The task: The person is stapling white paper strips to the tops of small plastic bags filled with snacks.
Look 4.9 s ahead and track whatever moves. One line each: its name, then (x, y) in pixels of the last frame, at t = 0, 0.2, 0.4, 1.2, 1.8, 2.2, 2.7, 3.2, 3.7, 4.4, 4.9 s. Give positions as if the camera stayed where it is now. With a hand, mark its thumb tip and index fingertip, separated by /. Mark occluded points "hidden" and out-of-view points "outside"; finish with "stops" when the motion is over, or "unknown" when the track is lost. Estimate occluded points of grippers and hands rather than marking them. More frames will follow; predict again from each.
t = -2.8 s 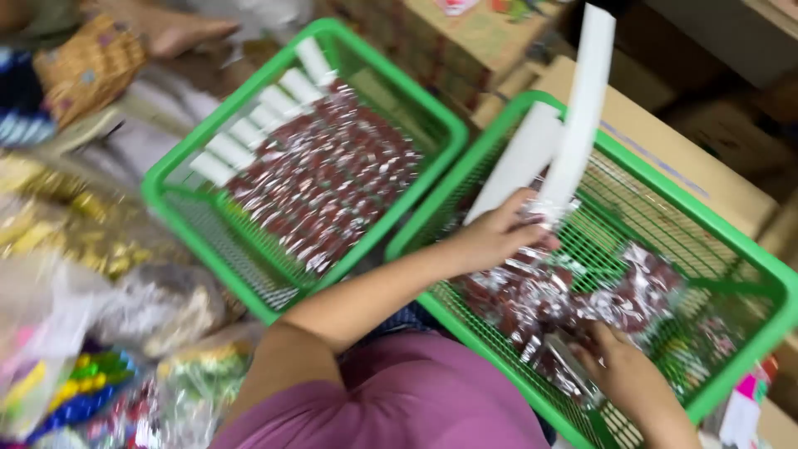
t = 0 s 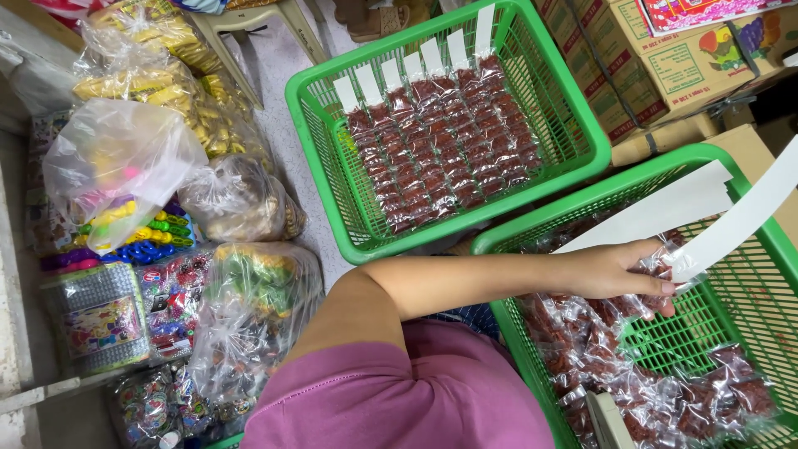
white paper strip with snack packets attached: (693, 257) (692, 237) (699, 240) (771, 300) (723, 316) (755, 338) (754, 334) (746, 341) (751, 340) (730, 323) (745, 330)
gray stapler: (608, 423) (608, 423) (608, 423) (608, 423) (608, 423) (608, 423) (608, 423) (608, 423) (608, 423) (608, 423) (695, 435)
small clear packet of red snack: hidden hidden hidden (692, 420) (716, 397) (730, 367) (696, 354) (696, 358) (698, 355) (689, 339) (704, 348)
left hand: (670, 291)/(686, 277) (669, 273)/(681, 261) (673, 277)/(687, 264) (743, 298)/(744, 297) (707, 306)/(678, 302) (728, 345)/(697, 336) (678, 355)/(699, 347) (681, 351)/(702, 341) (691, 357)/(716, 350) (694, 340)/(703, 345) (713, 352)/(709, 352)

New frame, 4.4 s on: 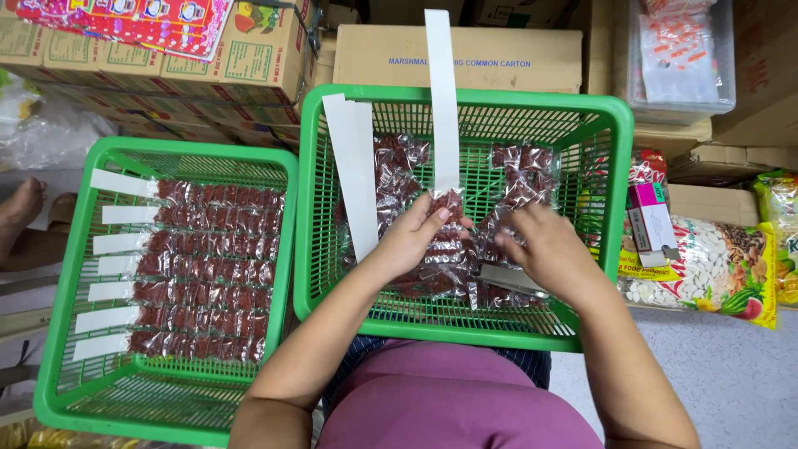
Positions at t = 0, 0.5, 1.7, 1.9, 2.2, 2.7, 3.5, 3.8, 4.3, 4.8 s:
white paper strip with snack packets attached: (446, 172) (448, 176) (500, 196) (501, 194) (496, 195) (335, 157) (329, 176) (334, 178) (336, 178) (413, 162)
gray stapler: (512, 281) (526, 239) (540, 174) (533, 173) (526, 170) (499, 271) (498, 287) stops
small clear packet of red snack: (446, 207) (449, 211) (481, 230) (478, 229) (482, 233) (343, 185) (339, 205) (346, 205) (349, 206) hidden
small clear packet of red snack: hidden hidden hidden hidden hidden hidden hidden (410, 183) (432, 166) (426, 198)
left hand: (445, 209)/(458, 196) (449, 212)/(458, 204) (480, 240)/(478, 229) (480, 238)/(475, 229) (483, 243)/(478, 232) (343, 193)/(346, 173) (343, 214)/(332, 195) (338, 214)/(330, 196) (350, 203)/(351, 197) (409, 198)/(425, 182)
right hand: (497, 244)/(502, 226) (522, 260)/(522, 232) (534, 174)/(534, 149) (524, 171)/(527, 149) (510, 165)/(512, 148) (507, 288)/(506, 257) (424, 225)/(410, 214) (402, 178)/(408, 175) (444, 183)/(444, 171) (429, 172)/(416, 167)

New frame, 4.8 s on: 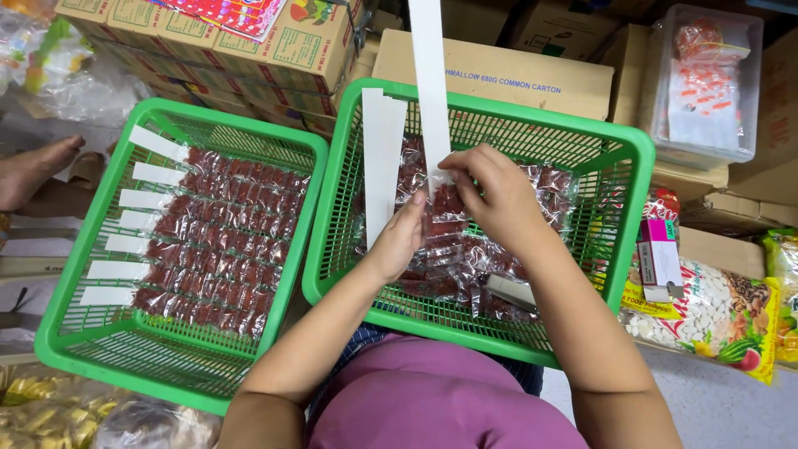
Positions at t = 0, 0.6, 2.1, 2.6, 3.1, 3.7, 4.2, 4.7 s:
white paper strip with snack packets attached: (439, 162) (437, 161) (425, 162) (440, 178) (476, 194) (484, 196) (450, 192) (504, 235)
gray stapler: (511, 291) (511, 291) (503, 289) (598, 221) (532, 170) (523, 170) (532, 195) (496, 307)
small clear packet of red snack: (448, 196) (436, 201) (427, 190) (441, 204) (465, 221) (470, 225) (449, 216) (482, 259)
left hand: (431, 195)/(446, 184) (440, 201)/(451, 187) (424, 193)/(436, 189) (440, 209)/(452, 207) (464, 227)/(464, 224) (473, 231)/(469, 233) (454, 224)/(457, 219) (484, 292)/(491, 244)
right hand: (454, 173)/(443, 165) (446, 177)/(432, 169) (506, 309)/(519, 288) (609, 234)/(581, 193) (521, 165)/(553, 144) (494, 168)/(516, 148) (513, 206)/(534, 186) (517, 246)/(522, 230)

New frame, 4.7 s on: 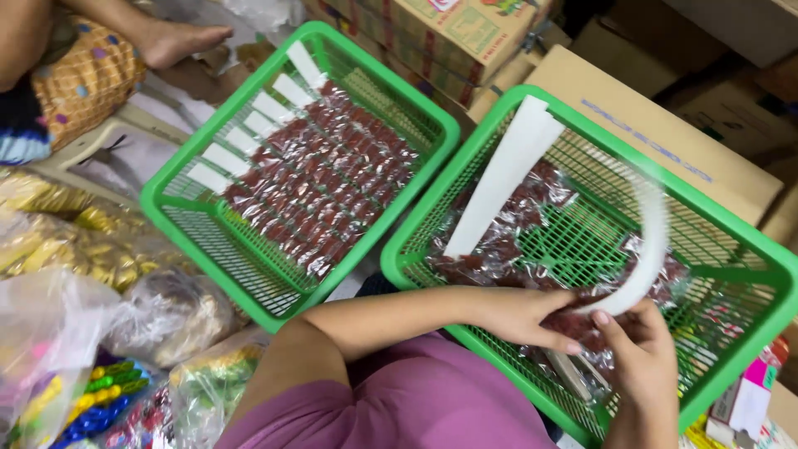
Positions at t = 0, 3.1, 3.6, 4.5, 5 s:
white paper strip with snack packets attached: (614, 303) (636, 289) stops
small clear packet of red snack: (576, 314) (612, 292) stops
left hand: (575, 350)/(589, 304) (403, 361)/(430, 338) (367, 338)/(375, 328) (466, 255)/(478, 251) (465, 241)/(478, 251)

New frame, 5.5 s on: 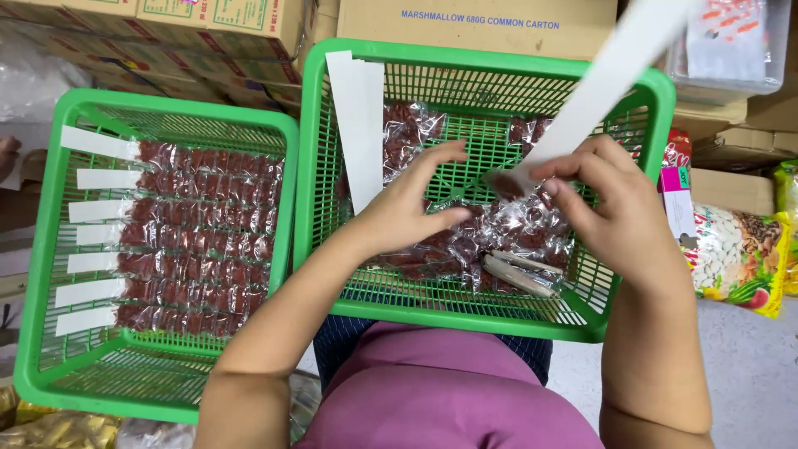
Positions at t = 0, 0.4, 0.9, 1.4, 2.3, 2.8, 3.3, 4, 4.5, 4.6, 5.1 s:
white paper strip with snack packets attached: (530, 171) (469, 180) (402, 186) (459, 206) (475, 193) (472, 194) (470, 194) (491, 182) (491, 179) (488, 178) (483, 176)
small clear packet of red snack: (509, 183) (461, 203) (407, 210) hidden hidden hidden hidden hidden hidden hidden hidden
small clear packet of red snack: hidden hidden (521, 212) (450, 239) (472, 234) (473, 238) (473, 238) (487, 214) stops
left hand: (464, 218)/(469, 159) (468, 217)/(474, 198) (412, 215)/(411, 196) (458, 237)/(467, 207) (475, 247)/(484, 215) (474, 243)/(476, 204) (477, 241)/(484, 199) (491, 227)/(496, 193) (487, 220)/(496, 195) (491, 221)/(501, 196) (483, 213)/(497, 200)
right hand: (545, 183)/(537, 167) (561, 173)/(565, 142) (520, 222)/(527, 214) (461, 285)/(468, 269) (467, 264)/(470, 220) (470, 266)/(467, 214) (471, 266)/(468, 214) (509, 231)/(502, 199) (498, 232)/(496, 194) (498, 232)/(494, 194) (488, 237)/(488, 187)

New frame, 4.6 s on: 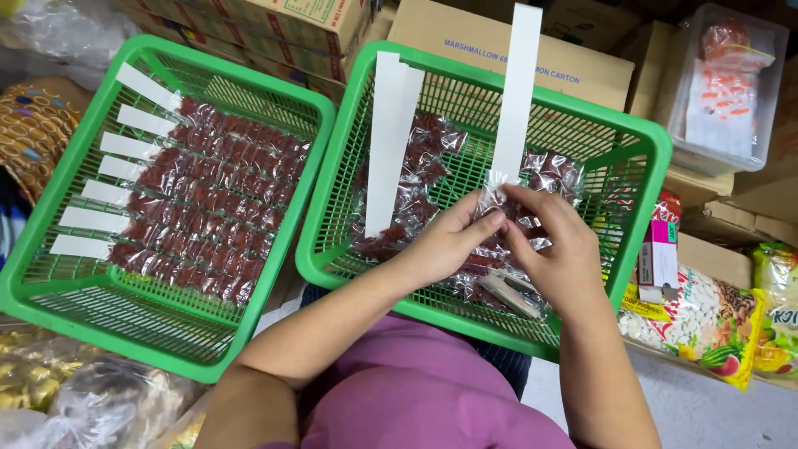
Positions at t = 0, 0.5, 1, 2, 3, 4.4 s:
white paper strip with snack packets attached: (503, 178) (499, 177) (465, 155) (492, 187) (389, 113) (495, 178)
gray stapler: (511, 293) (511, 293) (511, 293) (578, 125) (519, 268) (518, 280)
small clear packet of red snack: (497, 205) (498, 204) (467, 174) (488, 208) (390, 126) hidden
left hand: (501, 210)/(513, 195) (494, 205)/(507, 199) (462, 175)/(477, 171) (488, 202)/(491, 206) (377, 123)/(395, 106) (494, 207)/(504, 184)
right hand: (505, 223)/(508, 185) (495, 227)/(504, 179) (504, 274)/(522, 240) (598, 123)/(593, 98) (522, 286)/(531, 259) (494, 181)/(495, 174)

